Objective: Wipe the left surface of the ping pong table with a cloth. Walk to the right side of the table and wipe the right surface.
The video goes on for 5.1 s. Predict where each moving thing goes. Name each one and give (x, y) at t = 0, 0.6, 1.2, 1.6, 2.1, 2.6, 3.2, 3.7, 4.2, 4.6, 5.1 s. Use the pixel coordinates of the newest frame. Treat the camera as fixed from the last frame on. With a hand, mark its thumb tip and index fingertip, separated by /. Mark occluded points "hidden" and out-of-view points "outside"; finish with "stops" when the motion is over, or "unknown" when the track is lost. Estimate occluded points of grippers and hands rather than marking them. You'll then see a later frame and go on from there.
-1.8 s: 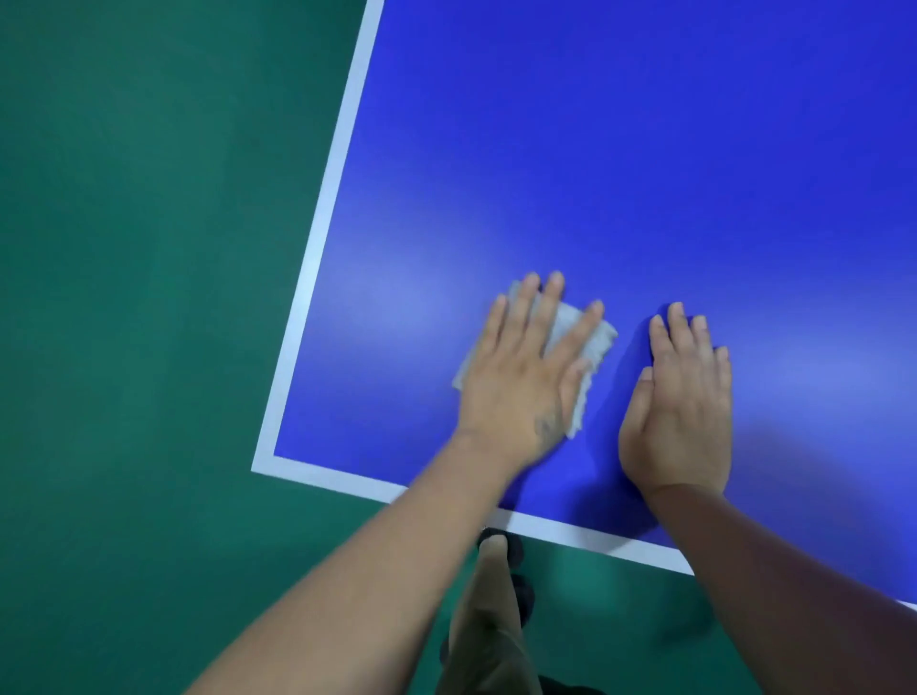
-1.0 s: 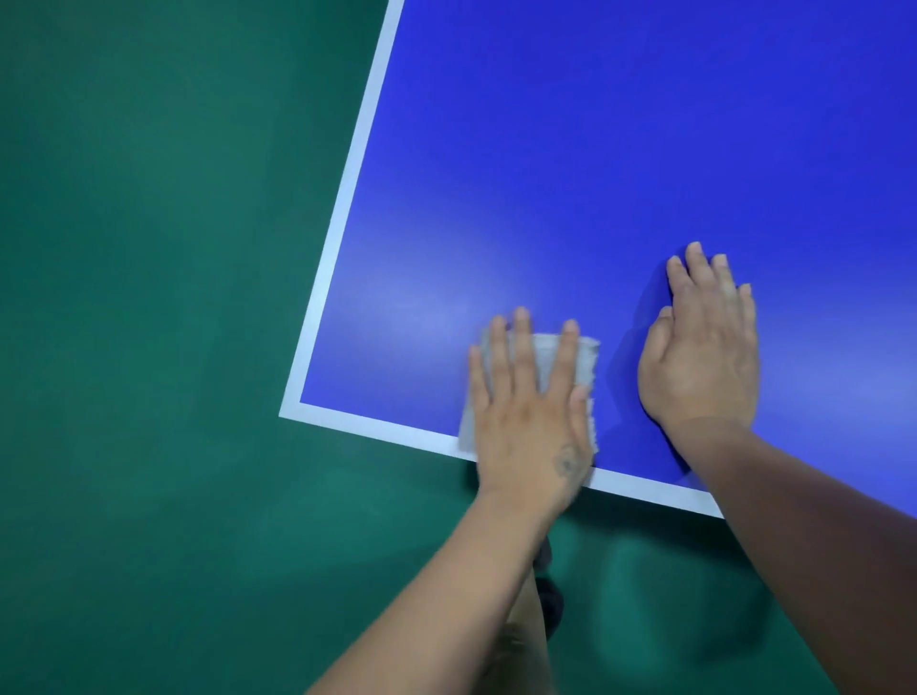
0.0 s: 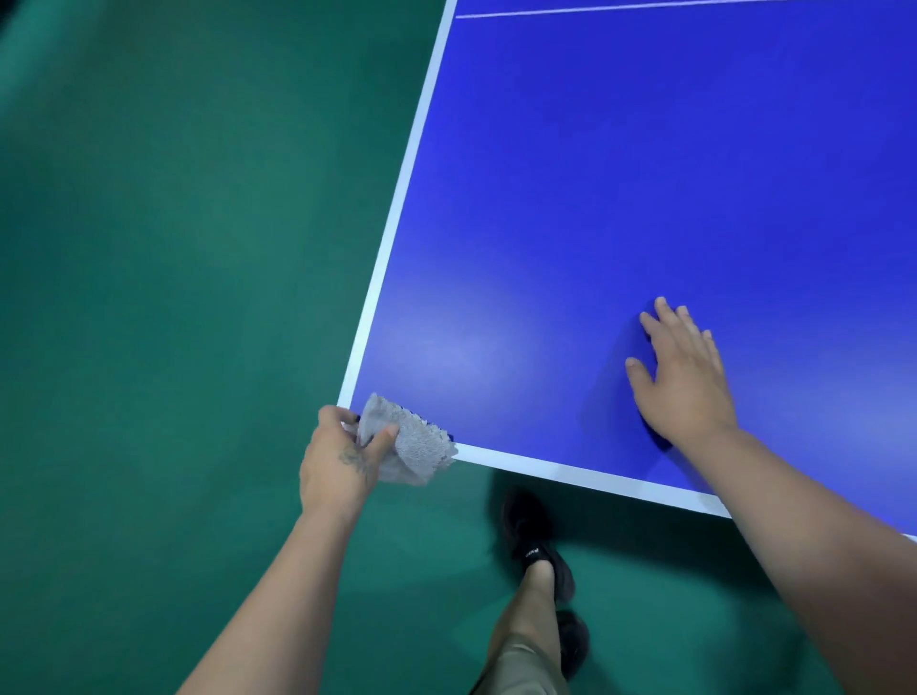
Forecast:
folded light grey cloth: (403, 440) (573, 564) outside outside outside (67, 160) outside outside outside outside outside
left hand: (394, 424)/(361, 425) (557, 577)/(538, 566) outside outside outside outside outside outside outside outside outside
right hand: (638, 360)/(648, 320) (566, 607)/(565, 473) outside outside outside (67, 132)/(85, 145) outside outside outside outside outside

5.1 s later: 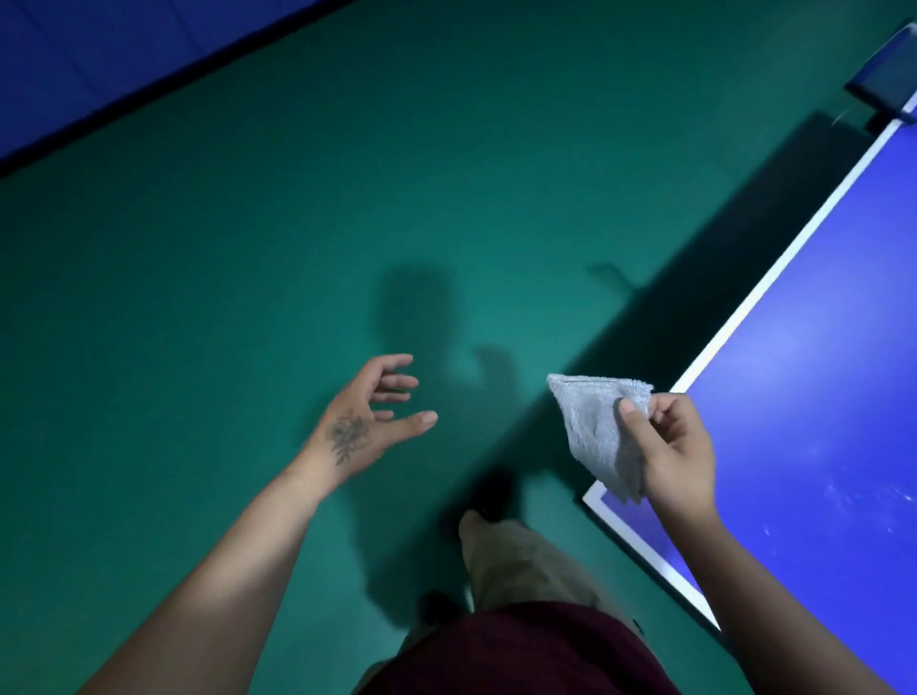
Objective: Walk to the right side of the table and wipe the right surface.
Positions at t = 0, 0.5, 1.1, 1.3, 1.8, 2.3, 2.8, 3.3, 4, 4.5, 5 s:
folded light grey cloth: (606, 430) (620, 219) (741, 118) (772, 100) (912, 78) outside outside outside outside outside outside
left hand: (433, 421)/(414, 364) (520, 170)/(505, 144) (670, 56)/(676, 56) (725, 27)/(734, 36) (877, 48)/(881, 61) outside outside outside outside outside outside
right hand: (627, 401)/(649, 424) (637, 200)/(646, 217) (766, 110)/(765, 115) (801, 91)/(795, 104) outside outside outside outside outside outside outside

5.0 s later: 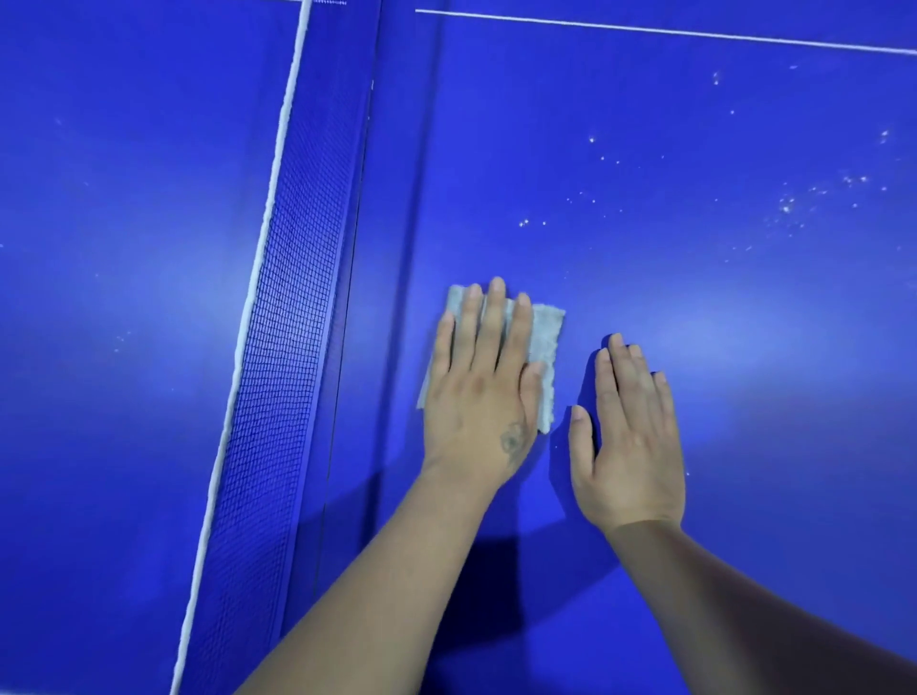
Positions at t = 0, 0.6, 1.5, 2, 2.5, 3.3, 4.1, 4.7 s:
folded light grey cloth: (491, 358) (522, 232) (524, 190) (410, 255) (498, 128) (531, 70) (583, 107) (580, 107)
left hand: (526, 358)/(510, 297) (555, 226)/(535, 168) (560, 186)/(544, 132) (434, 248)/(408, 196) (530, 112)/(500, 56) (566, 46)/outside (508, 249)/(469, 198) (503, 248)/(470, 194)
right hand: (591, 407)/(616, 352) (587, 407)/(615, 352) (587, 408)/(613, 353) (609, 337)/(642, 282) (614, 298)/(657, 250) (624, 298)/(658, 252) (622, 297)/(658, 254) (546, 99)/(580, 57)

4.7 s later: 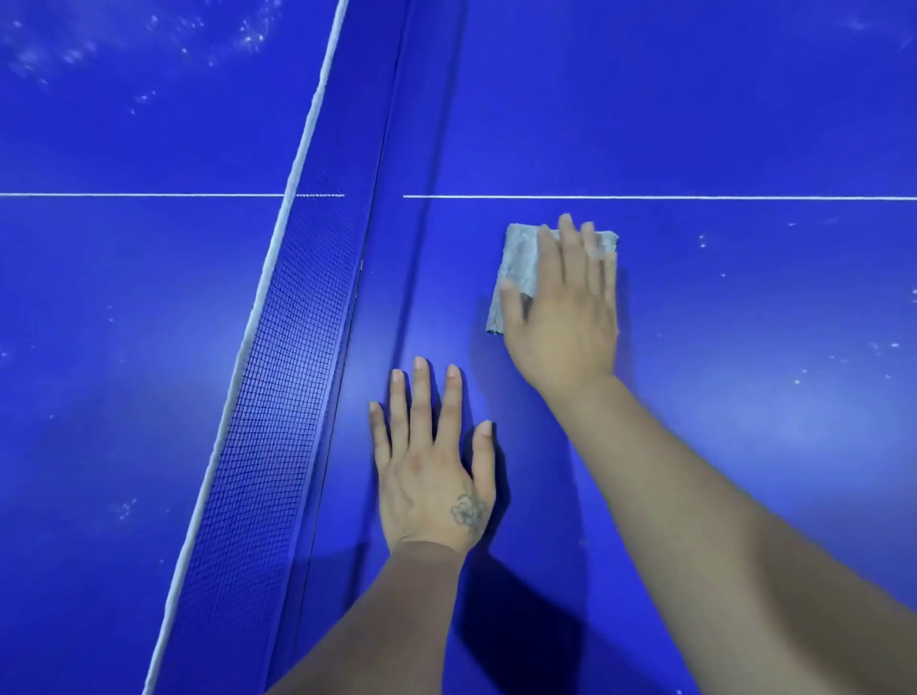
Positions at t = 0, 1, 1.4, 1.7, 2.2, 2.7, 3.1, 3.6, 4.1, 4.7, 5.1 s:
folded light grey cloth: (553, 282) (628, 244) (681, 389) (775, 282) (659, 435) (707, 311) (701, 526) (677, 368) (791, 582) (562, 652) (794, 630)
left hand: (477, 424)/(444, 369) (476, 425)/(442, 370) (477, 426)/(442, 371) (476, 424)/(440, 372) (479, 424)/(445, 371) (477, 423)/(442, 370) (471, 423)/(442, 370) (473, 423)/(442, 370) (472, 423)/(442, 370) (475, 428)/(444, 372) (481, 572)/(460, 507)
right hand: (515, 282)/(552, 236) (574, 243)/(606, 196) (632, 396)/(662, 338) (723, 276)/(762, 236) (606, 444)/(625, 379) (653, 301)/(689, 256) (646, 529)/(665, 459) (623, 359)/(661, 310) (730, 578)/(766, 510) (499, 658)/(528, 580) (734, 616)/(790, 558)

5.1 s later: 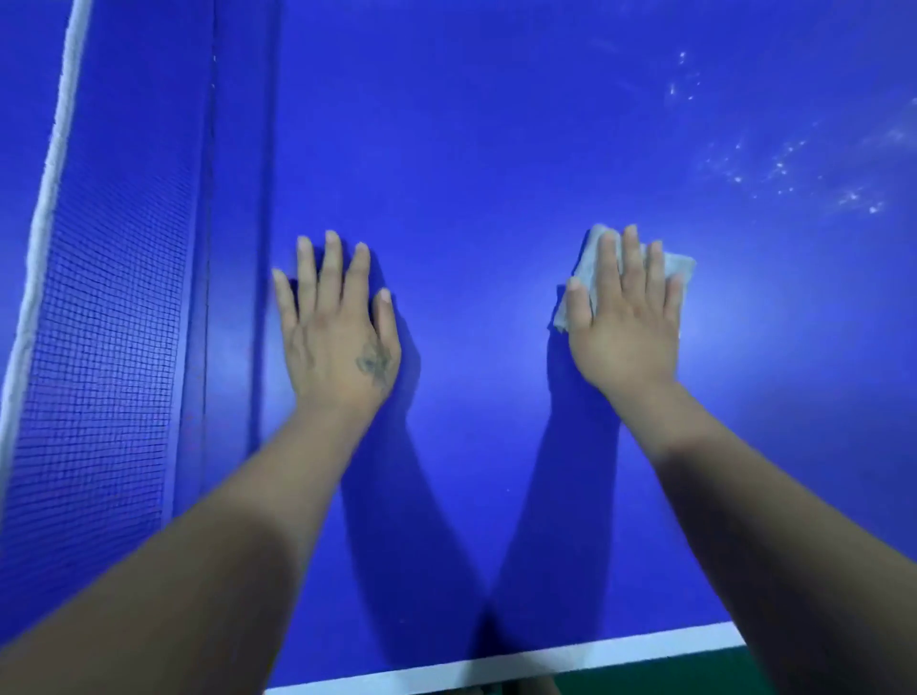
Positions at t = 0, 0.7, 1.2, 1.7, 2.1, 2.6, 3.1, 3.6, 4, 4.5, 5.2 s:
folded light grey cloth: (623, 289) (649, 408) (481, 458) (652, 446) (632, 555) (687, 380) (731, 419) (648, 291) (751, 331) (643, 241) (671, 160)
left hand: (379, 288)/(352, 245) (373, 298)/(356, 249) (380, 299)/(357, 249) (434, 341)/(414, 290) (553, 303)/(514, 245) (550, 295)/(515, 242) (554, 292)/(512, 244) (554, 291)/(514, 242) (552, 292)/(512, 243) (552, 291)/(513, 244) (554, 135)/(517, 95)
right hand: (582, 284)/(616, 242) (605, 402)/(639, 353) (428, 463)/(454, 396) (605, 432)/(645, 384) (577, 568)/(591, 495) (639, 382)/(661, 325) (678, 433)/(691, 369) (602, 299)/(616, 240) (704, 339)/(717, 283) (594, 246)/(614, 190) (630, 156)/(653, 112)

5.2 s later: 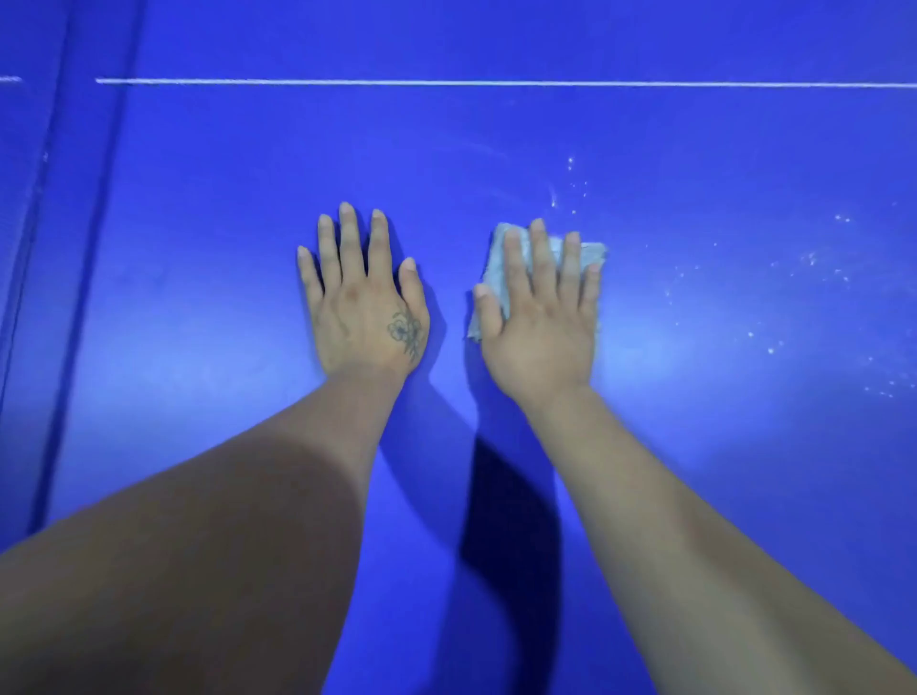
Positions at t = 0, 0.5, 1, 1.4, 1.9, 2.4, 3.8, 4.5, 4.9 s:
folded light grey cloth: (537, 289) (614, 319) (504, 255) (617, 196) (484, 203) (542, 127) (709, 273) (590, 181) (715, 205)
left hand: (402, 260)/(367, 212) (398, 257)/(368, 211) (392, 258)/(369, 214) (391, 256)/(368, 214) (390, 260)/(368, 213) (391, 260)/(367, 214) (537, 260)/(499, 210) (519, 263)/(493, 213) (519, 261)/(493, 213)
right hand: (487, 286)/(522, 233) (570, 324)/(600, 272) (461, 259)/(470, 206) (578, 190)/(604, 155) (439, 210)/(448, 160) (500, 115)/(524, 73) (667, 276)/(682, 227) (547, 190)/(550, 145) (676, 205)/(690, 165)

